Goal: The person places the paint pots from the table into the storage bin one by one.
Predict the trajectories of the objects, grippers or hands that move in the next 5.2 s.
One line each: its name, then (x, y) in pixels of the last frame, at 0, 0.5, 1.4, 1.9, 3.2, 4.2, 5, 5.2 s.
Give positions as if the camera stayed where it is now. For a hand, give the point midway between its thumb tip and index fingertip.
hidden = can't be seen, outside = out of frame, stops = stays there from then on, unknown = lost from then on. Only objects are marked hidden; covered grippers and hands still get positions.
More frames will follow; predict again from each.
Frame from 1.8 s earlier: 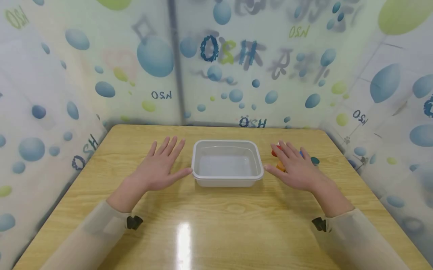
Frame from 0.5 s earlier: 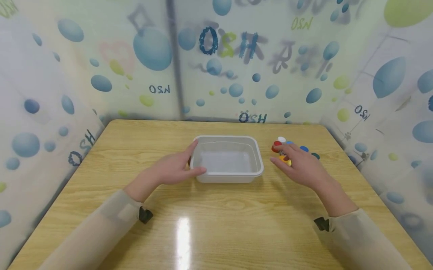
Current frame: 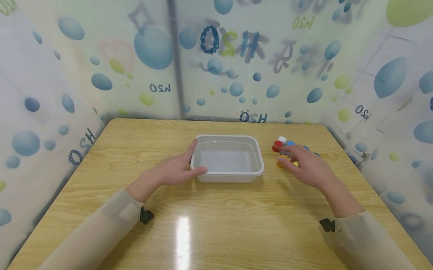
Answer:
yellow paint pot: (296, 164) (296, 164) (293, 161) (284, 151) (245, 142) (214, 142) (207, 149) (206, 150)
right hand: (276, 155) (286, 162) (289, 162) (281, 152) (242, 144) (210, 144) (202, 149) (202, 151)

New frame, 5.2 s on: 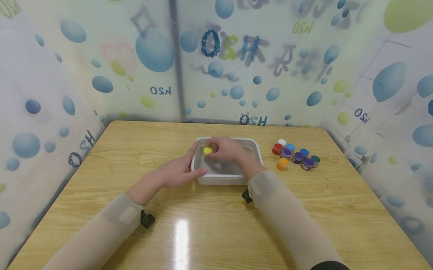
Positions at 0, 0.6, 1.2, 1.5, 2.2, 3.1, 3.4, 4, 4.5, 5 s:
orange paint pot: (282, 164) (282, 164) (282, 164) (282, 164) (282, 164) (282, 164) (282, 164) (283, 166) (282, 154) (266, 151)
right hand: (202, 154) (200, 156) (200, 155) (200, 153) (230, 146) (280, 160) (279, 163) (280, 166) (280, 157) (262, 153)

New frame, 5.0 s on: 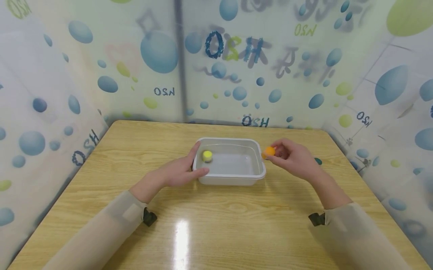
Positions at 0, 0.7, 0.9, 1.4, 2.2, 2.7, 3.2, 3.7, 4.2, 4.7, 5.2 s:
orange paint pot: (269, 152) (235, 153) (231, 153) (213, 158) (209, 163) stops
right hand: (265, 154) (233, 154) (227, 155) (209, 159) (206, 164) (206, 164) (209, 160) (229, 157) (254, 159) (281, 168) (309, 170)

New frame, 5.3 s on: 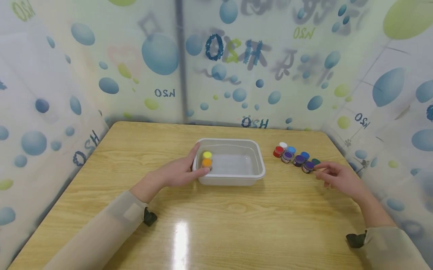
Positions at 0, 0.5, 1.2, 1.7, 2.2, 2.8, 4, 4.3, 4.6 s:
purple paint pot: (308, 167) (308, 167) (308, 166) (308, 170) (302, 174) (287, 159) (228, 158) (221, 164) (215, 168)
right hand: (311, 170) (309, 166) (305, 166) (303, 170) (296, 173) (281, 160) (222, 160) (215, 165) (209, 169)

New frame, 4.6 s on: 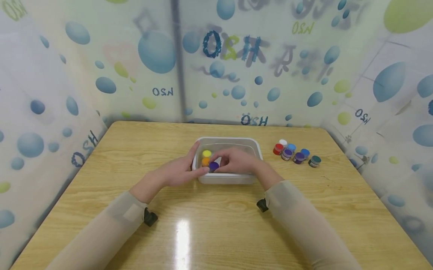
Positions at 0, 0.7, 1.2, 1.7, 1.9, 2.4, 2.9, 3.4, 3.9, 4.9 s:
right hand: (208, 168) (204, 168) (205, 169) (208, 164) (214, 161) (238, 154) (271, 156) (304, 161) (314, 158) (310, 158)

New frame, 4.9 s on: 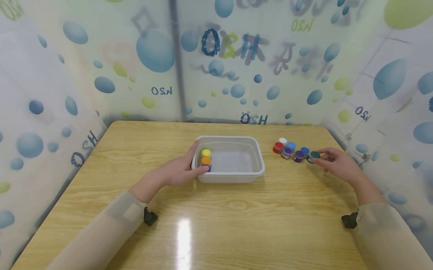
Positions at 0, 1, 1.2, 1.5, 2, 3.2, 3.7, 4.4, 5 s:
dark green paint pot: (313, 157) (271, 152) (263, 150) (248, 147) (229, 145) (222, 154) (219, 154) stops
right hand: (310, 156) (267, 153) (260, 151) (244, 149) (225, 145) (215, 154) (214, 152) stops

